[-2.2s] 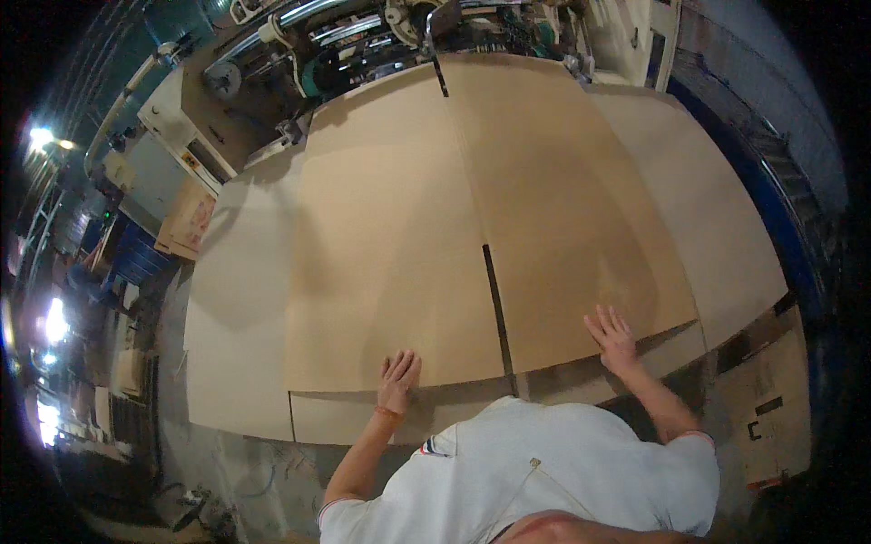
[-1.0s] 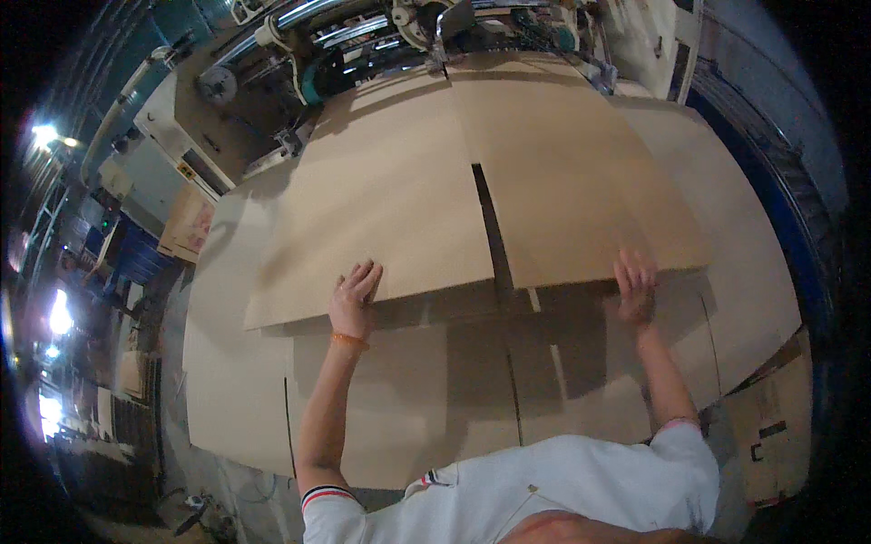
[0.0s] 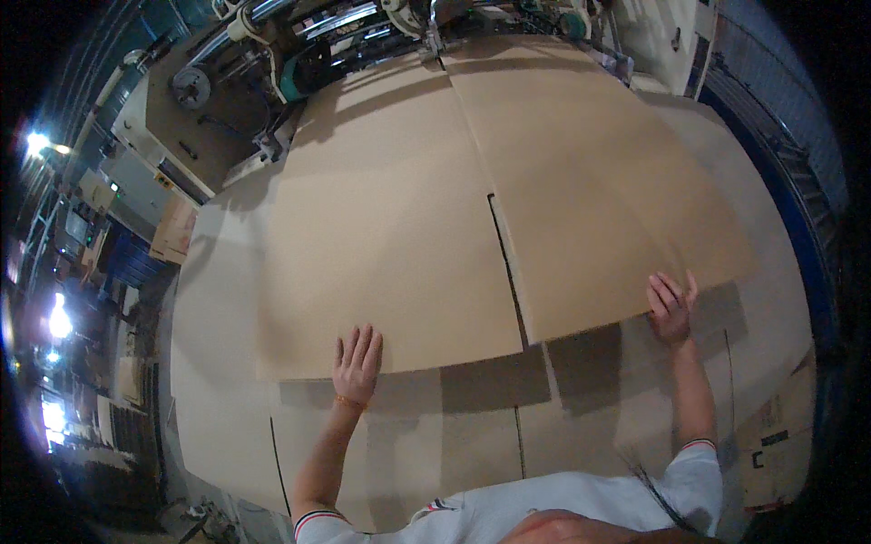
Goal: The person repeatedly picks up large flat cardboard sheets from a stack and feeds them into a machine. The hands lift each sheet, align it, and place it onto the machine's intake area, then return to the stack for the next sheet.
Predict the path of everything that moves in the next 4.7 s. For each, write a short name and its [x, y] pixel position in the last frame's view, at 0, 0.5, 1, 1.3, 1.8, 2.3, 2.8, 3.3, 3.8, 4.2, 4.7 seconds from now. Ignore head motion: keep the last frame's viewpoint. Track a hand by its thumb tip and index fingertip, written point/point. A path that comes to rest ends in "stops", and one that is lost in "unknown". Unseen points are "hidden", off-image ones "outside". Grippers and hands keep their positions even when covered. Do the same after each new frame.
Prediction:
large slotted cardboard sheet: [480, 163] [464, 110] [459, 100] [436, 69] [436, 69] [436, 69] [436, 69] [436, 69] hidden hidden hidden
large slotted cardboard sheet: [497, 428] [497, 428] [497, 428] [497, 428] [497, 428] [497, 428] [376, 362] [399, 413] [432, 376] [480, 347] [478, 387]
left hand: [380, 353]/[378, 332] [355, 234]/[358, 214] [357, 197]/[363, 175] [378, 205]/[388, 178] [313, 439]/[293, 425] [278, 455]/[267, 469] [236, 480]/[242, 471] [160, 466]/[160, 461] [307, 525]/[289, 508] [388, 520]/[390, 511] [330, 523]/[320, 510]
right hand: [650, 300]/[649, 292] [608, 187]/[602, 173] [582, 163]/[571, 149] [544, 177]/[530, 158] [580, 399]/[576, 389] [641, 436]/[662, 418] [647, 421]/[654, 411] [645, 445]/[656, 438] [601, 395]/[590, 382] [553, 209]/[542, 223] [462, 283]/[438, 289]

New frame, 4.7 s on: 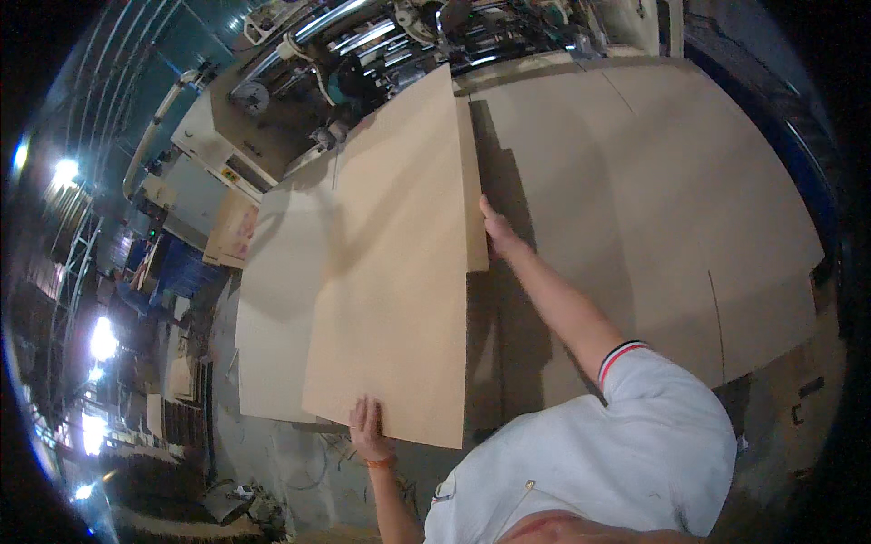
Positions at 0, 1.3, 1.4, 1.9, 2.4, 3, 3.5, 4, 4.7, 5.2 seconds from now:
large slotted cardboard sheet: [497, 258] [497, 227] [490, 221] [503, 199] [495, 197] [500, 162] [486, 123] [487, 136] [470, 99] [465, 86]
left hand: [382, 414]/[375, 399] [325, 357]/[315, 341] [345, 355]/[335, 334] [465, 361]/[472, 340] [442, 360]/[449, 342] [458, 314]/[465, 293] [440, 240]/[444, 220] [442, 291]/[427, 262] [401, 191]/[404, 177] [402, 170]/[398, 151]
right hand: [479, 197]/[464, 210] [761, 267]/[767, 259] [743, 248]/[746, 234] [641, 318]/[627, 298] [635, 315]/[623, 305] [637, 263]/[628, 251] [626, 182]/[624, 166] [621, 235]/[617, 213] [585, 134]/[572, 118] [566, 118]/[561, 97]

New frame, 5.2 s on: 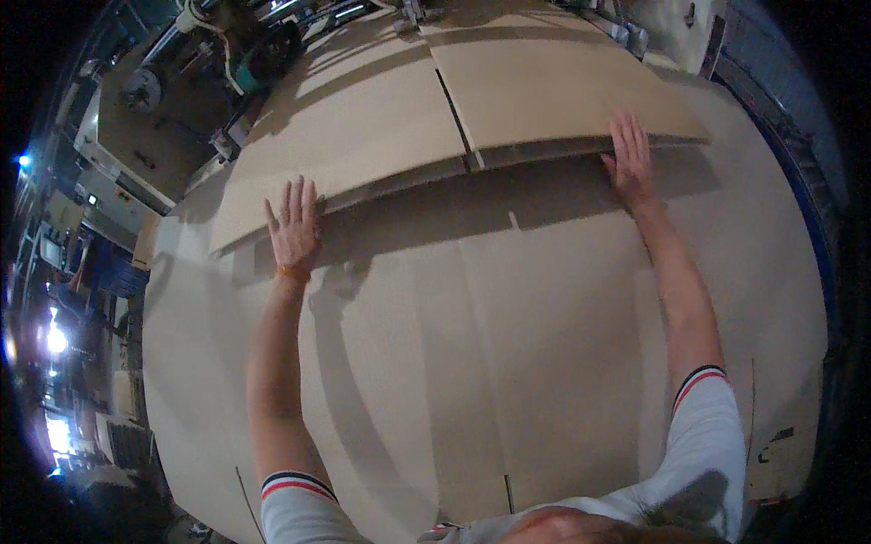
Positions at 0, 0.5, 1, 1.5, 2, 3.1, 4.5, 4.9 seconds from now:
large slotted cardboard sheet: [438, 71] [415, 41] [415, 41] [415, 41] [415, 41] hidden hidden hidden
large slotted cardboard sheet: [476, 299] [476, 299] [476, 299] [342, 421] [366, 344] [451, 336] [493, 467] [479, 361]
left hand: [320, 215]/[313, 183] [436, 473]/[411, 448] [276, 491]/[250, 500] [241, 503]/[244, 511] [196, 510]/[199, 501] outside outside/[251, 534] outside/[198, 540]
right hand: [604, 154]/[609, 121] [611, 267]/[630, 226] [665, 450]/[686, 437] [698, 436]/[713, 427] [686, 416]/[686, 408] [485, 230]/[495, 238] [762, 484]/[757, 485] [778, 442]/[771, 431]

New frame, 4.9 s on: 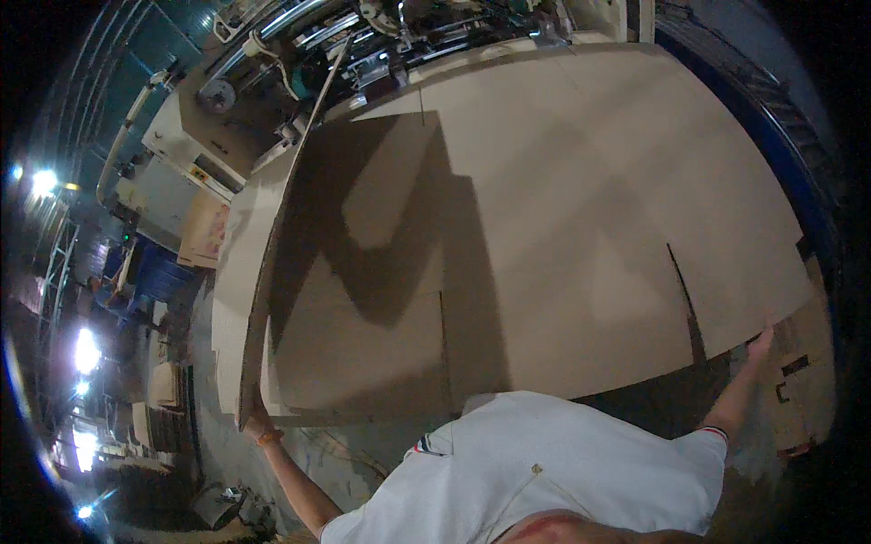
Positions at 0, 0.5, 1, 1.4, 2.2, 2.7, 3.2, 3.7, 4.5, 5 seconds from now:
large slotted cardboard sheet: [470, 238] [469, 235] [453, 196] [456, 181] [472, 176] [492, 221] [487, 220] [465, 207] [484, 205] [490, 223]
left hand: [251, 391]/[246, 384] [246, 376]/[240, 368] [270, 344]/[265, 338] [362, 317]/[362, 298] [409, 338]/[411, 318] [441, 403]/[446, 382] [311, 261]/[305, 265] [279, 230]/[285, 245] [282, 229]/[286, 247] [284, 232]/[275, 240]
right hand: [767, 312]/[758, 307] [784, 329]/[786, 319] [679, 265]/[685, 257] [650, 246]/[649, 213] [612, 290]/[592, 274] [632, 358]/[614, 333] [649, 172]/[660, 166] [646, 100]/[644, 115] [645, 98]/[661, 111] [570, 108]/[579, 99]

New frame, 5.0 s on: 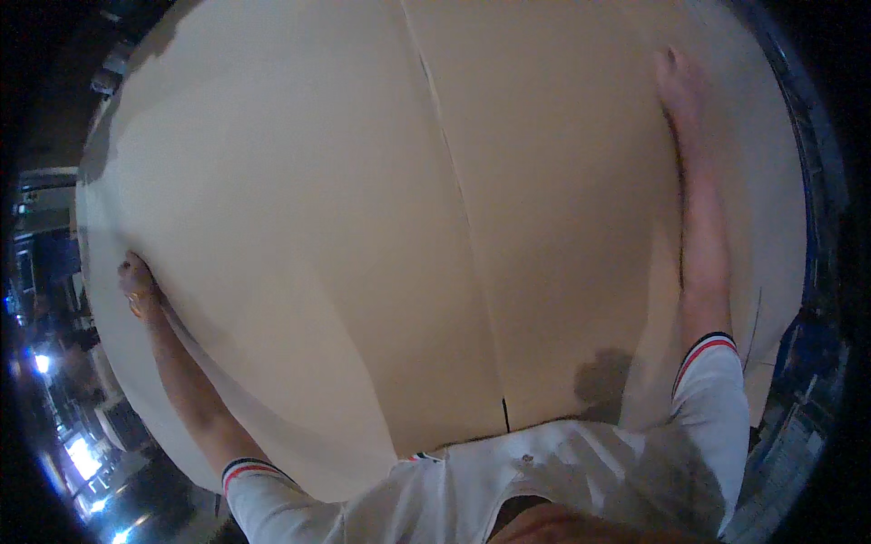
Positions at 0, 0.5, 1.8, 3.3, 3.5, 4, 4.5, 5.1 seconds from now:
large slotted cardboard sheet: [453, 170] [475, 238] [502, 448] [489, 208] [484, 164] [449, 23] [435, 26] outside
left hand: [132, 251]/[128, 260] [221, 281]/[198, 262] [390, 470]/[392, 466] [395, 421]/[402, 411] [392, 422]/[399, 413] [304, 414]/[304, 409] [326, 355]/[313, 335] [234, 240]/[227, 211]
right hand: [656, 52]/[671, 44] [539, 189]/[555, 156] [590, 471]/[609, 454] [709, 349]/[706, 319] [705, 322]/[708, 300] [630, 334]/[686, 323] [671, 292]/[675, 299] [701, 148]/[708, 134]

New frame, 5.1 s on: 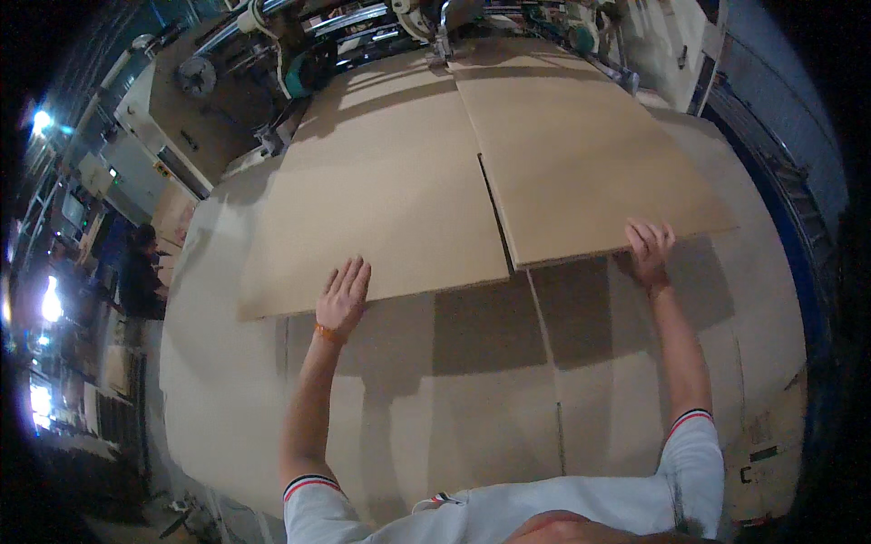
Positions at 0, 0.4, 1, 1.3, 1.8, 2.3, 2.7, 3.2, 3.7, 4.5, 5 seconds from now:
large slotted cardboard sheet: [474, 139] [463, 110] [435, 81] [435, 81] [435, 81] [435, 81] [435, 81] hidden hidden hidden hidden
large slotted cardboard sheet: [490, 340] [490, 340] [490, 340] [490, 340] [490, 340] [371, 379] [411, 331] [445, 306] [482, 318] [470, 307] [477, 308]
left hand: [361, 281]/[366, 262] [361, 211]/[369, 190] [388, 214]/[394, 190] [346, 380]/[336, 359] [267, 467]/[250, 475] [223, 475]/[230, 474] [184, 462]/[188, 456] [264, 519]/[246, 500] [335, 493]/[337, 481] [327, 494]/[318, 481] [252, 484]/[236, 462]
right hand: [633, 240]/[629, 227] [592, 174]/[585, 160] [535, 179]/[528, 162] [542, 299]/[537, 283] [570, 413]/[567, 397] [640, 450]/[659, 441] [623, 448]/[640, 442] [615, 453]/[644, 448] [586, 243]/[563, 249] [475, 222]/[450, 224] [730, 424]/[734, 427]

